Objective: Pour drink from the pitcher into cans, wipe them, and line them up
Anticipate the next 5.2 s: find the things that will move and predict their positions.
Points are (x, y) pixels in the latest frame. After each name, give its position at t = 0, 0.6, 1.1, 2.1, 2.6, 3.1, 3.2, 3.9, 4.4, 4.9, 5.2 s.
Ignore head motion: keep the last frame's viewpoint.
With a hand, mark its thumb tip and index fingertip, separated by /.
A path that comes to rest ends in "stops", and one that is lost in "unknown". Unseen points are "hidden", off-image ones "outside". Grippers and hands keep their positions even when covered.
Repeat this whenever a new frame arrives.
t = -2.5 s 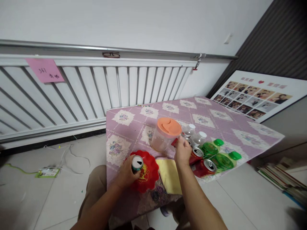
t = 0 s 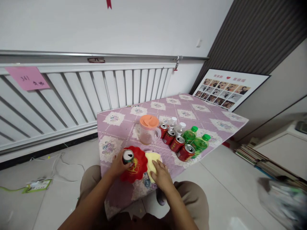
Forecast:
green drink can: (128, 158) (128, 155) (132, 155) (136, 157) (136, 153) (129, 151) (129, 151) (123, 154) (122, 158) (125, 159) (127, 159)
yellow cloth: (153, 164) (153, 163) (155, 163) (150, 160) (148, 166) (145, 173) (146, 169) (154, 172) (153, 167) stops
left hand: (129, 163)/(128, 150) (130, 160)/(129, 148) (134, 158)/(131, 146) (137, 164)/(138, 146) (136, 161)/(137, 144) (130, 157)/(129, 142) (130, 157)/(128, 142) (125, 158)/(121, 144) (124, 163)/(119, 148) (127, 165)/(123, 149) (130, 166)/(128, 150)
right hand: (153, 172)/(152, 161) (152, 171)/(155, 160) (153, 172)/(154, 161) (147, 154)/(143, 149) (141, 158)/(135, 164) (147, 167)/(139, 170) (150, 166)/(143, 163) (159, 177)/(159, 164) (156, 172)/(157, 159) (154, 172)/(155, 158) (157, 169)/(158, 158)

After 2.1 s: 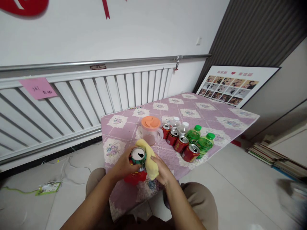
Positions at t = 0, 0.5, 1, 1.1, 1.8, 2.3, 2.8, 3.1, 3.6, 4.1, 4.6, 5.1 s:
green drink can: (138, 158) (137, 155) (131, 152) (131, 153) (125, 156) (124, 159) (128, 161) (130, 161) (134, 164) (152, 167) (172, 152) (170, 147)
yellow cloth: (150, 160) (148, 166) (144, 172) (145, 169) (154, 172) (155, 168) (156, 169) (155, 169) (156, 168) (169, 169) stops
left hand: (139, 166)/(139, 148) (138, 162)/(138, 145) (132, 159)/(130, 144) (131, 158)/(130, 143) (127, 160)/(123, 146) (126, 164)/(122, 150) (129, 166)/(125, 151) (132, 167)/(130, 151) (135, 170)/(133, 153) (151, 173)/(149, 156) (135, 157)/(133, 148) unknown
right hand: (149, 155)/(145, 150) (143, 160)/(138, 165) (149, 168)/(142, 172) (152, 167)/(146, 164) (162, 179)/(162, 166) (160, 174)/(160, 161) (158, 174)/(158, 160) (160, 171)/(162, 160) (161, 172)/(160, 162) (153, 176)/(153, 157) (167, 157)/(175, 146) (166, 149)/(172, 143)

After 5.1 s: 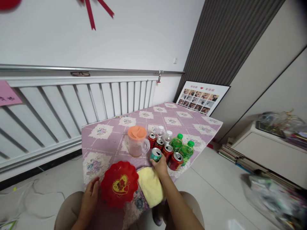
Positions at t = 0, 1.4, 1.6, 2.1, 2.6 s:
right hand: (152, 159)/(158, 152) (148, 177)/(146, 166) (146, 175)/(146, 167) (130, 190)/(132, 176) (132, 188)/(133, 178)

